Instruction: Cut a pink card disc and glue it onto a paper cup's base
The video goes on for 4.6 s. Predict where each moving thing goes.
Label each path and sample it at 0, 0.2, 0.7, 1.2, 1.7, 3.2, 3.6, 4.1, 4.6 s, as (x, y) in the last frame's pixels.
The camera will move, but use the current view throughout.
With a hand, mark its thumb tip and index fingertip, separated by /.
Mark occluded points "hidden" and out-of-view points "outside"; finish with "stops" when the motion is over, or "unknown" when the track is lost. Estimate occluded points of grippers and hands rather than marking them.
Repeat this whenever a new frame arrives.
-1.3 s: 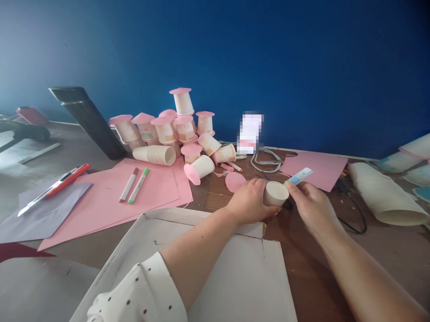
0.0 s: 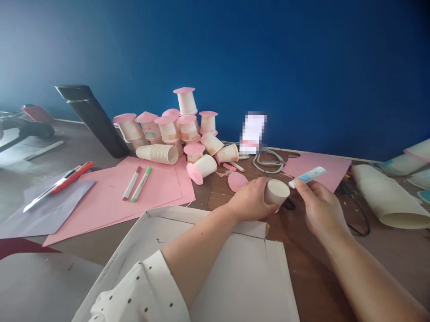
left hand: (277, 207)/(275, 184) (282, 210)/(275, 182) (286, 210)/(270, 187) (279, 205)/(270, 184) (278, 204)/(271, 187) (278, 207)/(275, 185) (279, 209)/(268, 175) (283, 209)/(267, 187) (282, 208)/(269, 184)
right hand: (296, 178)/(290, 183) (291, 180)/(288, 185) (286, 181)/(285, 185) (293, 178)/(291, 185) (288, 180)/(287, 185) (289, 178)/(288, 186) (291, 179)/(289, 185) (286, 180)/(286, 187) (288, 180)/(287, 186)

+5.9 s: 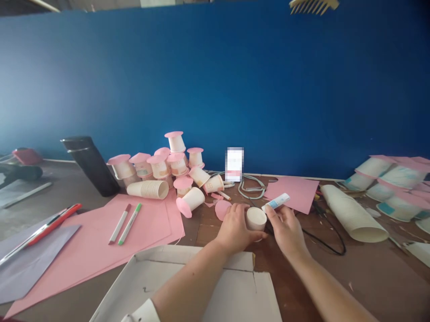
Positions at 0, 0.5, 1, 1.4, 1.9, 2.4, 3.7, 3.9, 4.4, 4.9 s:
white paper cup: (255, 220) (254, 217) (253, 217) (247, 213) stops
white and blue glue tube: (276, 202) (273, 202) (271, 200) (269, 192) (267, 193) (262, 192) (264, 193) (263, 194) (260, 193) (260, 194)
left hand: (265, 236)/(251, 208) (259, 230)/(250, 209) (257, 229)/(250, 210) (250, 223)/(244, 205) (248, 220)/(243, 201) (249, 220)/(244, 203) (250, 224)/(237, 196) (255, 224)/(237, 198) (252, 222)/(240, 207) (252, 222)/(240, 207)
right hand: (267, 204)/(267, 208) (264, 204)/(264, 207) (263, 203)/(264, 207) (260, 194)/(261, 198) (259, 194)/(258, 198) (254, 195)/(254, 198) (256, 195)/(255, 199) (255, 195)/(254, 200) stops

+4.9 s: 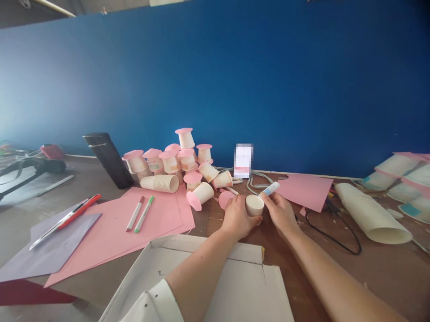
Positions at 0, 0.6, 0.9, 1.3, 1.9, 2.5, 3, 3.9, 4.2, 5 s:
left hand: (261, 218)/(249, 202) (259, 218)/(252, 201) (258, 218)/(252, 201) (258, 218)/(253, 201) (258, 219)/(254, 199) (266, 222)/(249, 194) (257, 219)/(249, 193) (263, 220)/(249, 205) stops

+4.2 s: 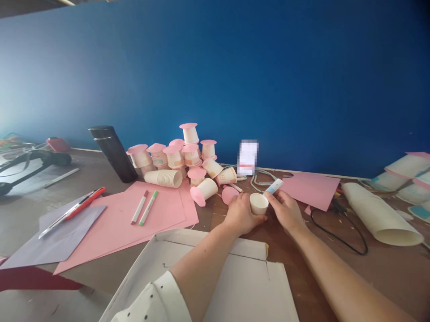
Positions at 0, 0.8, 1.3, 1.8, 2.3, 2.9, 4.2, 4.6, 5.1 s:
white and blue glue tube: (273, 187) (273, 187) (272, 187) (295, 185) (297, 197) (289, 200) (279, 198) stops
pink card disc: (230, 195) (230, 195) (230, 195) (230, 195) (232, 193) (231, 196) (248, 183) (258, 187) (267, 196)
left hand: (267, 217)/(253, 202) (264, 217)/(255, 200) (264, 218)/(255, 201) (260, 196)/(247, 184) (226, 200)/(223, 195) (226, 193)/(219, 192) (236, 182)/(232, 187) (245, 186)/(241, 192) (253, 193)/(247, 198)
right hand: (265, 190)/(264, 193) (267, 190)/(264, 191) (265, 190)/(263, 192) (287, 185)/(283, 188) (286, 199)/(288, 202) (285, 201)/(288, 201) (290, 187)/(286, 194) (287, 185)/(279, 192) (290, 193)/(282, 179)

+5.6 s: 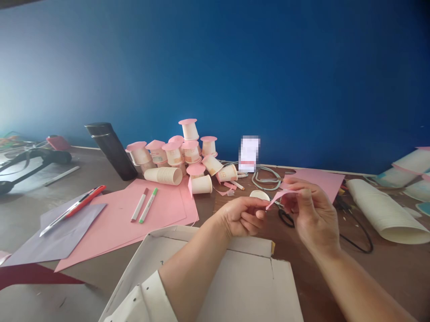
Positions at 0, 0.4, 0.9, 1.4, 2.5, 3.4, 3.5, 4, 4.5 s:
pink card disc: (280, 196) (288, 199) (291, 201) (291, 202) (263, 195) stops
left hand: (269, 204)/(267, 208) (274, 212)/(274, 216) (280, 216)/(278, 219) (281, 214)/(278, 219) (253, 188)/(247, 199) (249, 192)/(246, 200) (250, 192)/(246, 200) (254, 193)/(246, 200) (255, 194)/(246, 199)
right hand: (301, 189)/(289, 190) (306, 191)/(299, 195) (304, 194)/(295, 193) (306, 193)/(294, 197) (273, 191)/(273, 190) (269, 196)/(267, 195) stops

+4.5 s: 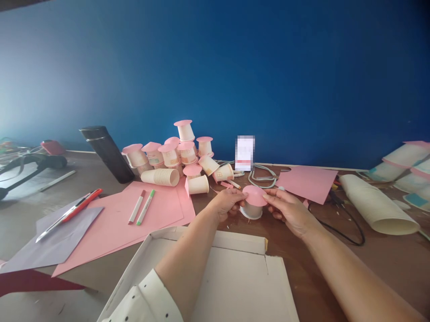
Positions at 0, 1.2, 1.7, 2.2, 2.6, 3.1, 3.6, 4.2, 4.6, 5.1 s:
left hand: (250, 192)/(242, 198) (250, 190)/(243, 198) (251, 182)/(244, 194) (251, 187)/(244, 194) (251, 187)/(245, 193) (250, 187)/(245, 193) (252, 183)/(246, 193) stops
right hand: (262, 194)/(261, 193) (267, 186)/(265, 197) (259, 182)/(265, 195) (256, 184)/(255, 191) (256, 186)/(255, 190) (257, 185)/(256, 191) (257, 182)/(257, 189) (256, 185)/(255, 189) (254, 184)/(256, 189) (254, 183)/(252, 191)

